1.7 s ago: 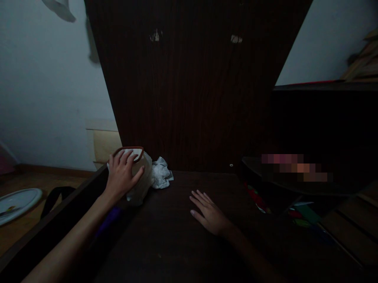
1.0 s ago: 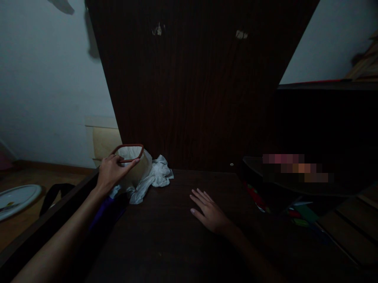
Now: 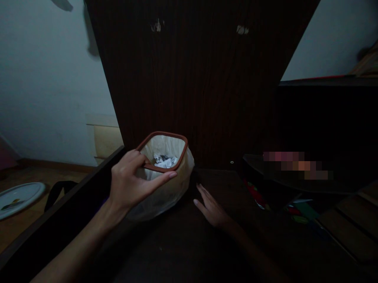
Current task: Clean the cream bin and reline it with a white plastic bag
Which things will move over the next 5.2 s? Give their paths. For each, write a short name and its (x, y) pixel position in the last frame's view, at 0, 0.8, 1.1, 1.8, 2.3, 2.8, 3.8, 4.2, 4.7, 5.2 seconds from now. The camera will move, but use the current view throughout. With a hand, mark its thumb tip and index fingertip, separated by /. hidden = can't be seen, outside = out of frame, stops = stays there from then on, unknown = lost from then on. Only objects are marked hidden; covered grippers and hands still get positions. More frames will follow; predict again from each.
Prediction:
cream plastic bin: (164, 167) (188, 194) (188, 196) (184, 199) (185, 202) (185, 202) stops
brown bin rim ring: (162, 152) (187, 181) (187, 182) (183, 186) (184, 186) (182, 184) (183, 185) (183, 184) (183, 185) (183, 179)
white bin liner with paper scraps: (163, 177) (180, 213) stops
left hand: (172, 171)/(148, 172) (192, 202)/(177, 193) (193, 211)/(179, 170) (190, 210)/(163, 167) (180, 214)/(167, 165) (184, 219)/(175, 176) (182, 225)/(175, 179) (184, 221)/(180, 183) (184, 221)/(181, 185) (184, 221)/(184, 190)
right hand: (194, 199)/(194, 185) (216, 168)/(208, 153) (196, 179)/(191, 153) (186, 200)/(183, 169) (189, 210)/(186, 170) (186, 214)/(185, 168) (188, 216)/(184, 165) (187, 212)/(184, 166) (187, 211)/(183, 175) (188, 198)/(187, 171)

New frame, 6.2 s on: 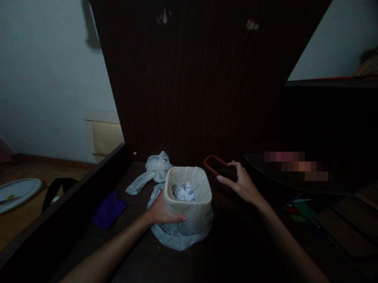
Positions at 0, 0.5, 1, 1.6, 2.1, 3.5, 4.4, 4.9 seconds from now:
cream plastic bin: (188, 203) (187, 202) (187, 202) (185, 200) (195, 206) stops
brown bin rim ring: (220, 168) (227, 193) (235, 203) stops
white bin liner with paper scraps: (184, 209) (183, 209) (183, 209) (180, 207) (180, 203) (192, 197) (192, 178) (189, 177)
left hand: (187, 221)/(180, 180) (187, 220)/(181, 181) (186, 222)/(181, 183) (168, 229)/(168, 179) (158, 240)/(155, 247) (170, 233)/(170, 197) (170, 182)/(169, 166) (162, 186)/(172, 172)
right hand: (217, 177)/(226, 167) (222, 200)/(234, 194) (219, 203)/(228, 191) (206, 219)/(204, 218) (205, 217)/(205, 193) (198, 218)/(217, 171) (213, 173)/(205, 170) (209, 157)/(202, 157)

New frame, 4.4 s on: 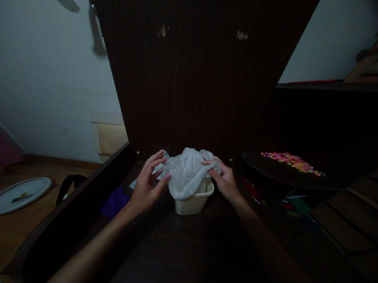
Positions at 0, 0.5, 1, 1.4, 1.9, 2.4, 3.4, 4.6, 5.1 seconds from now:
white bin liner with paper scraps: (189, 172) (187, 172) (188, 172) (187, 171) (188, 164) (191, 166) (188, 166) (198, 155) (196, 153)
left hand: (170, 176)/(169, 161) (163, 180)/(171, 167) (170, 209)/(171, 210) (167, 195)/(163, 174) (183, 160)/(163, 135) (195, 152)/(191, 143) (176, 151)/(175, 168) (199, 160)/(195, 152) unknown
right hand: (207, 168)/(201, 166) (204, 154)/(199, 154) (207, 149)/(209, 149) (211, 150)/(211, 148) (207, 147)/(201, 148) (195, 147)/(195, 144) (200, 155)/(204, 169) (206, 141)/(208, 136) unknown

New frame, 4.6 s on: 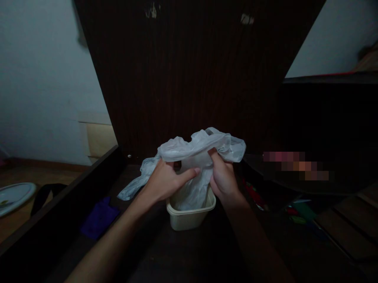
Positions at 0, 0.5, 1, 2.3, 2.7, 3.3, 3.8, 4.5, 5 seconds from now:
white bin liner with paper scraps: (197, 161) (194, 159) (190, 157) (185, 166) (196, 165) (196, 171) (201, 170) (180, 157) (184, 160)

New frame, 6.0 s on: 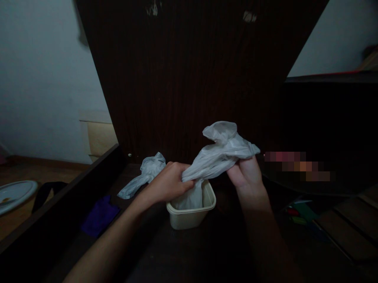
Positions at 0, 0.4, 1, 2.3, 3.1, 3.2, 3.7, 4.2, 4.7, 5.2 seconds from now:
white bin liner with paper scraps: (210, 161) (211, 161) (193, 176) (198, 176) (200, 180) (199, 181) (200, 183) (200, 182) (202, 181) (196, 179)
left hand: (191, 182)/(194, 185) (192, 174)/(194, 178) (191, 176)/(199, 172) (206, 179)/(199, 179) (205, 183)/(203, 170) (206, 185)/(203, 166) (189, 174)/(197, 174) (192, 168)/(198, 170) (190, 170)/(192, 158) (204, 168)/(195, 175)
right hand: (234, 137)/(224, 136) (254, 143)/(255, 138) (208, 178)/(183, 155) (219, 164)/(211, 166) (211, 172)/(204, 173) (206, 175)/(200, 173) (203, 183)/(196, 165) (203, 183)/(196, 163) (206, 170)/(204, 171) (199, 169)/(187, 153)

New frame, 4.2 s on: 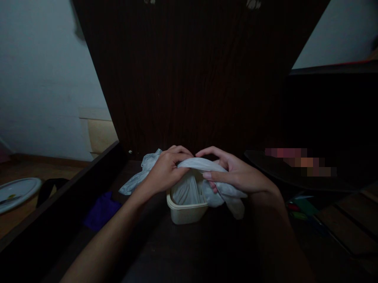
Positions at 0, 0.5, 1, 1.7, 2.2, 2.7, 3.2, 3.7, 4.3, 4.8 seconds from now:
white bin liner with paper scraps: (201, 178) (202, 177) (197, 175) (199, 169) (201, 177) (202, 176) (201, 174) (195, 178) (197, 181) (191, 182)
left hand: (192, 164)/(199, 166) (191, 166)/(192, 154) (204, 163)/(195, 171) (203, 189)/(211, 182) (194, 191)/(202, 194) (195, 200)/(207, 191) (203, 191)/(199, 191) (179, 178)/(191, 177) (188, 192)/(193, 204) (177, 170)/(184, 173)
right hand: (203, 179)/(196, 159) (206, 166)/(205, 167) (199, 164)/(187, 149) (198, 158)/(202, 152) (204, 173)/(206, 156) (209, 171)/(206, 150) (199, 165)/(203, 151) (201, 181)/(198, 156) (199, 173)/(198, 154) (205, 184)/(192, 166)

